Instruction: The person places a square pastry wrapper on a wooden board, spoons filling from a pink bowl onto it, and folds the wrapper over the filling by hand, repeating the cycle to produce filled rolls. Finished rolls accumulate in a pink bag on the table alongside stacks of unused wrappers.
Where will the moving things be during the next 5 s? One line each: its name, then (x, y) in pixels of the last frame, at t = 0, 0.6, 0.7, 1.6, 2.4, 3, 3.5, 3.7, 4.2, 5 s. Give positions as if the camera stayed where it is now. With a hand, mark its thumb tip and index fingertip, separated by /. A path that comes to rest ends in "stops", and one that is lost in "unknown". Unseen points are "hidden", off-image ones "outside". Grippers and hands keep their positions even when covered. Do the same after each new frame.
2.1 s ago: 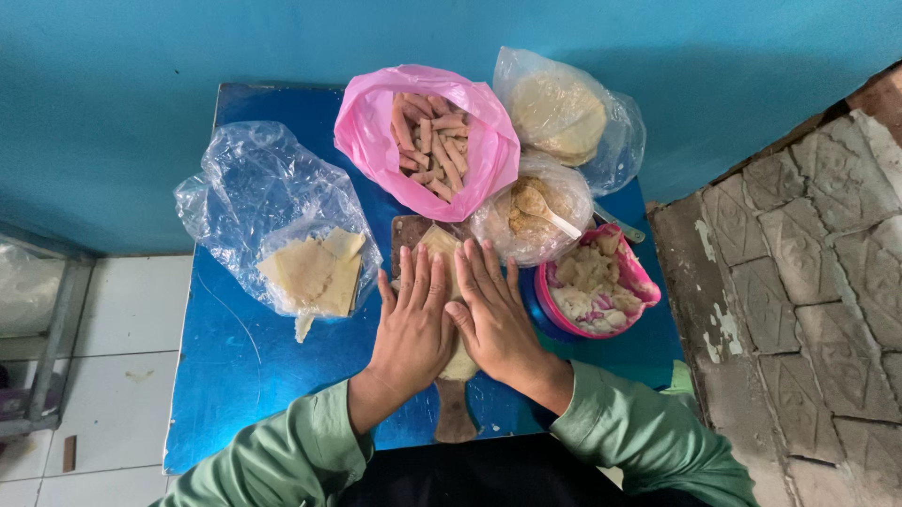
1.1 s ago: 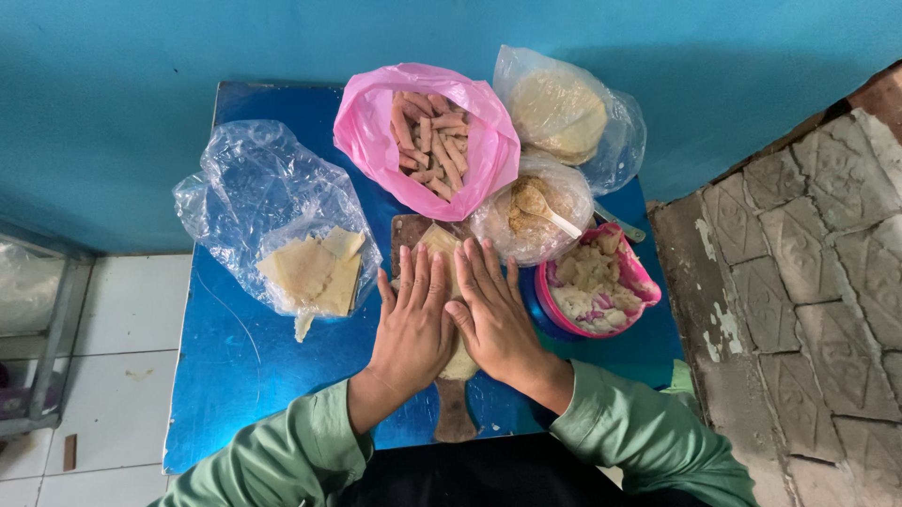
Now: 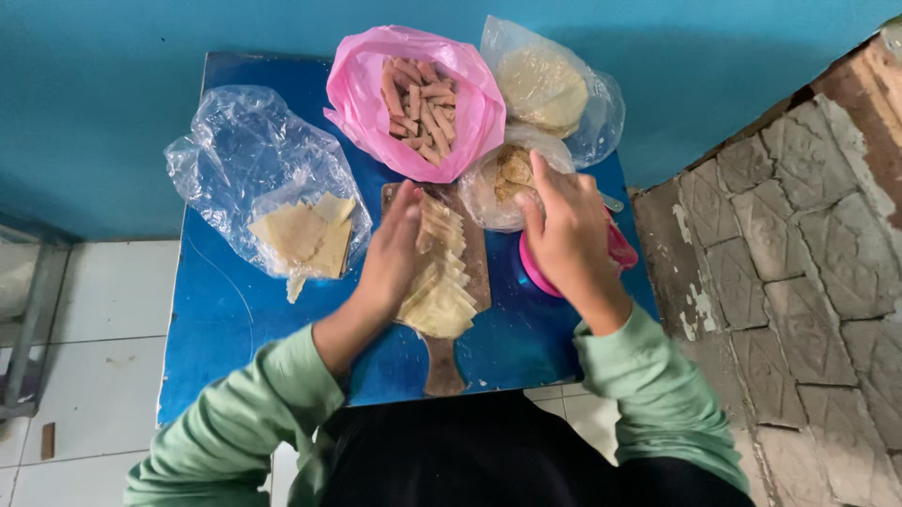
pink plastic bag of rolls: (416, 103) (408, 82) (404, 68) (414, 99) stops
white plastic spoon: (532, 177) (530, 171) (528, 163) (536, 169) (479, 305) (471, 306) (476, 311) (500, 279) (522, 177) (528, 183)
left hand: (415, 203)/(411, 180) (384, 62)/(429, 68) (372, 64)/(429, 76) (424, 306)/(408, 296) (419, 318)/(405, 308) (421, 318)/(408, 313) (420, 322)/(409, 310) (431, 333)/(414, 305) (438, 322)/(414, 303) (433, 322)/(428, 302)
right hand: (519, 198)/(533, 150) (534, 165)/(532, 156) (527, 150)/(527, 141) (549, 152)/(543, 148) (507, 306)/(500, 300) (502, 320)/(493, 305) (505, 315)/(499, 305) (530, 286)/(521, 273) (527, 222)/(526, 193) (474, 335)/(482, 329)

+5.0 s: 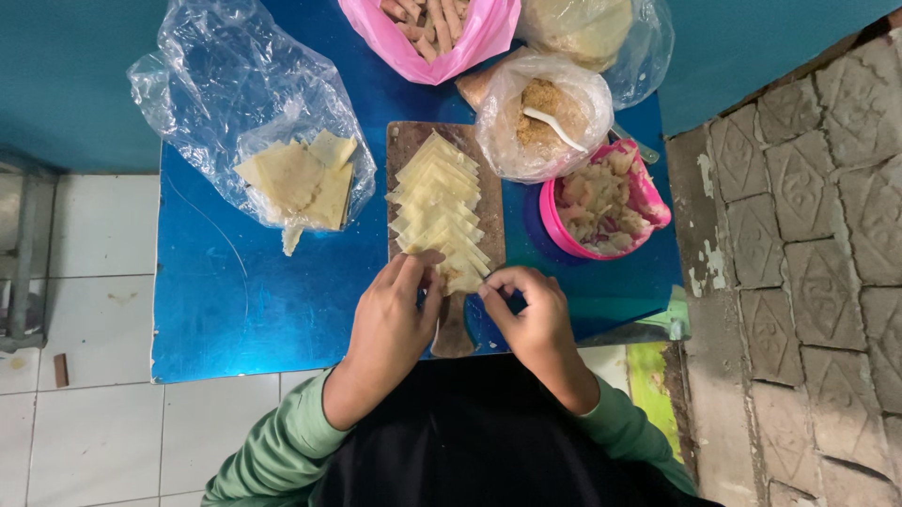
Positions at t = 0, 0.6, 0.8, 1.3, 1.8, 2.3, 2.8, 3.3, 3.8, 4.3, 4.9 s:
pale pastry wrapper: (455, 277) (452, 271) (448, 275) (451, 288) (448, 280) (444, 273) (448, 266) (446, 267) (450, 267) (450, 263) (444, 259)
left hand: (439, 278)/(435, 257) (445, 280)/(445, 251) (446, 282)/(438, 259) (435, 294)/(447, 272) (438, 285)/(437, 271) (431, 273)/(434, 269) (436, 265)/(436, 265) (428, 279)/(442, 263) (424, 277)/(437, 265) (426, 281)/(436, 268) (431, 271)/(440, 255)
right hand: (481, 291)/(490, 286) (461, 273)/(468, 258) (454, 279)/(459, 267) (464, 300)/(455, 277) (457, 282)/(462, 275) (461, 275)/(451, 269) (453, 264)/(460, 257) (459, 271)/(455, 264) (456, 271)/(457, 259) (460, 267)/(458, 259) (463, 275)/(452, 253)

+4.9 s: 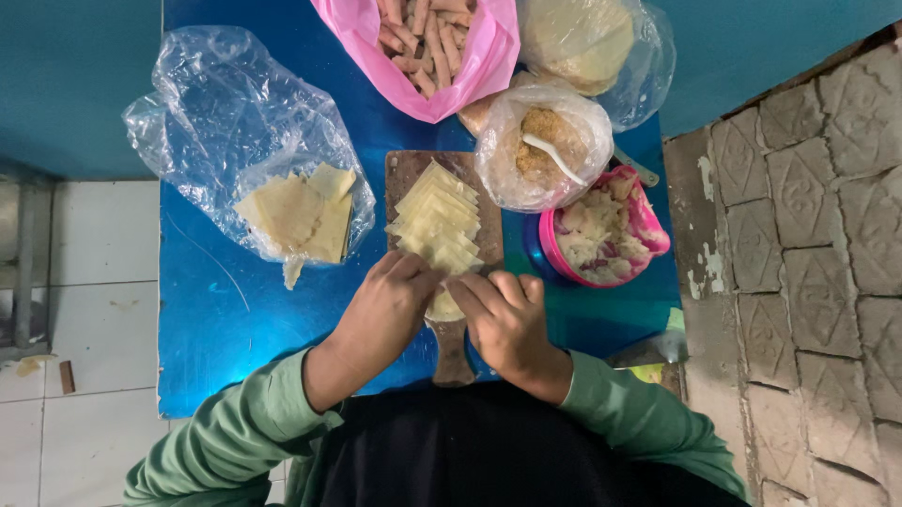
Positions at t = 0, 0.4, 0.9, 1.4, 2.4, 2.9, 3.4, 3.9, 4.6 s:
white plastic spoon: (552, 154) (552, 154) (552, 154) (543, 152) (551, 171) (477, 261) (537, 197) (534, 155) (534, 155)
pale pastry wrapper: (444, 283) (443, 250) (458, 206) (413, 3) hidden hidden hidden hidden hidden
pale pastry wrapper: hidden (460, 301) (460, 301) (460, 301) (460, 301) (460, 301) (460, 301) (457, 275) (449, 273)
left hand: (432, 294)/(440, 277) (432, 289)/(432, 255) (444, 228)/(442, 211) (409, 28)/outside (450, 380)/(471, 279) (423, 281)/(404, 275) (427, 282)/(420, 270) (448, 280)/(443, 274) (443, 293)/(448, 279)
right hand: (464, 298)/(452, 276) (467, 265)/(457, 240) (542, 241)/(546, 217) (556, 175)/(555, 156) (587, 167)/(577, 165) (505, 274)/(496, 260) (555, 221)/(543, 193) (482, 282)/(496, 272) (472, 288)/(471, 268)

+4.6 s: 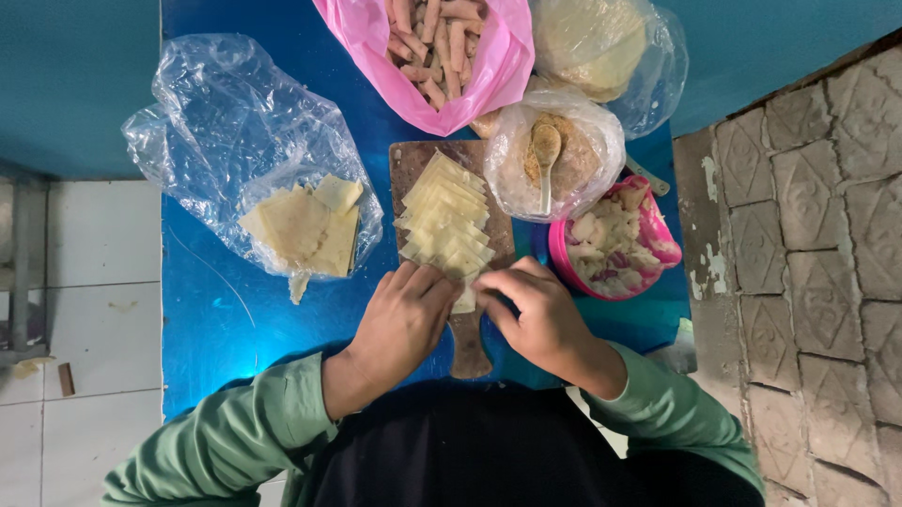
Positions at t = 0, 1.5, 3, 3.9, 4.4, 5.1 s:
pale pastry wrapper: (464, 294) (462, 284) (454, 258) (493, 144) hidden hidden
left hand: (450, 303)/(455, 289) (440, 287)/(442, 282) (438, 279)/(432, 251) (442, 133)/(432, 122) (435, 188)/(440, 152) (433, 276)/(418, 263)
right hand: (479, 298)/(479, 278) (465, 289)/(473, 280) (470, 274)/(454, 240) (558, 293)/(566, 265) (557, 289)/(575, 278) (499, 278)/(466, 245)

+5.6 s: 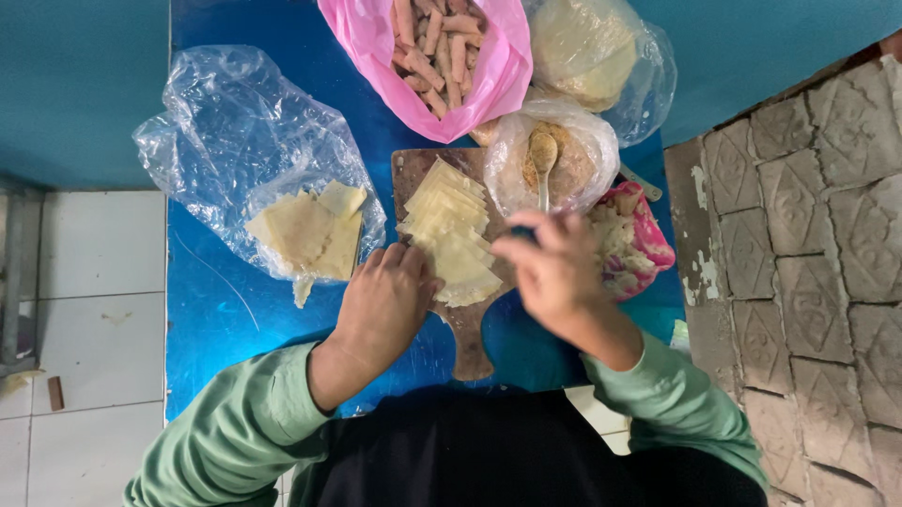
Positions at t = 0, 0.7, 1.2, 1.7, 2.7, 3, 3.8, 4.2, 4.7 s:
white plastic spoon: (543, 168) (542, 158) (562, 149) (577, 169) (540, 228) (559, 181) stops
pale pastry wrapper: (465, 277) (465, 277) (465, 277) (465, 277) (465, 277) (473, 288) (460, 294) stops
left hand: (437, 285)/(420, 273) (434, 279)/(423, 271) (435, 277)/(428, 262) (432, 280)/(425, 261) (437, 274)/(428, 255) (444, 279)/(441, 267) (434, 291)/(442, 277) (430, 308)/(449, 285) (454, 314)/(445, 281)
right hand: (525, 262)/(497, 247) (543, 190)/(548, 171) (578, 150)/(576, 148) (622, 181)/(612, 174) (573, 260)/(568, 243) (536, 247)/(529, 223) (475, 289)/(480, 273) (463, 294)/(469, 276) (467, 285)/(465, 278)

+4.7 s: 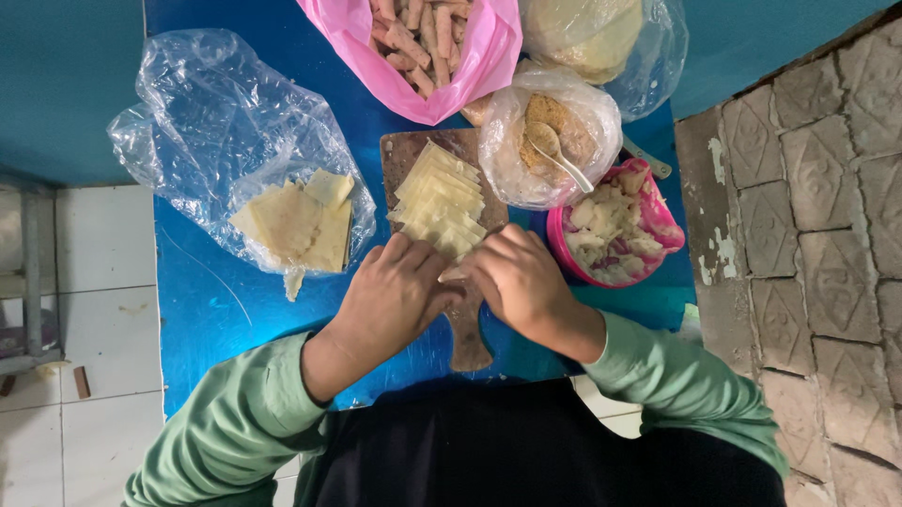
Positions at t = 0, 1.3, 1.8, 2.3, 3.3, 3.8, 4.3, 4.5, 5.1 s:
pale pastry wrapper: (451, 276) (448, 253) (452, 254) (448, 244) (470, 257) outside hidden hidden hidden
left hand: (453, 300)/(443, 266) (428, 268)/(437, 252) (425, 282)/(437, 255) (424, 268)/(435, 248) (462, 270)/(467, 245) (405, 46)/outside (414, 210)/(416, 186) (412, 240)/(397, 224) (428, 247)/(410, 235)
right hand: (466, 270)/(464, 262) (473, 255)/(460, 245) (468, 251)/(462, 241) (469, 246)/(458, 236) (515, 264)/(517, 220) (575, 273)/(577, 260) (568, 284)/(584, 261) (524, 287)/(515, 248) (493, 257)/(457, 233)

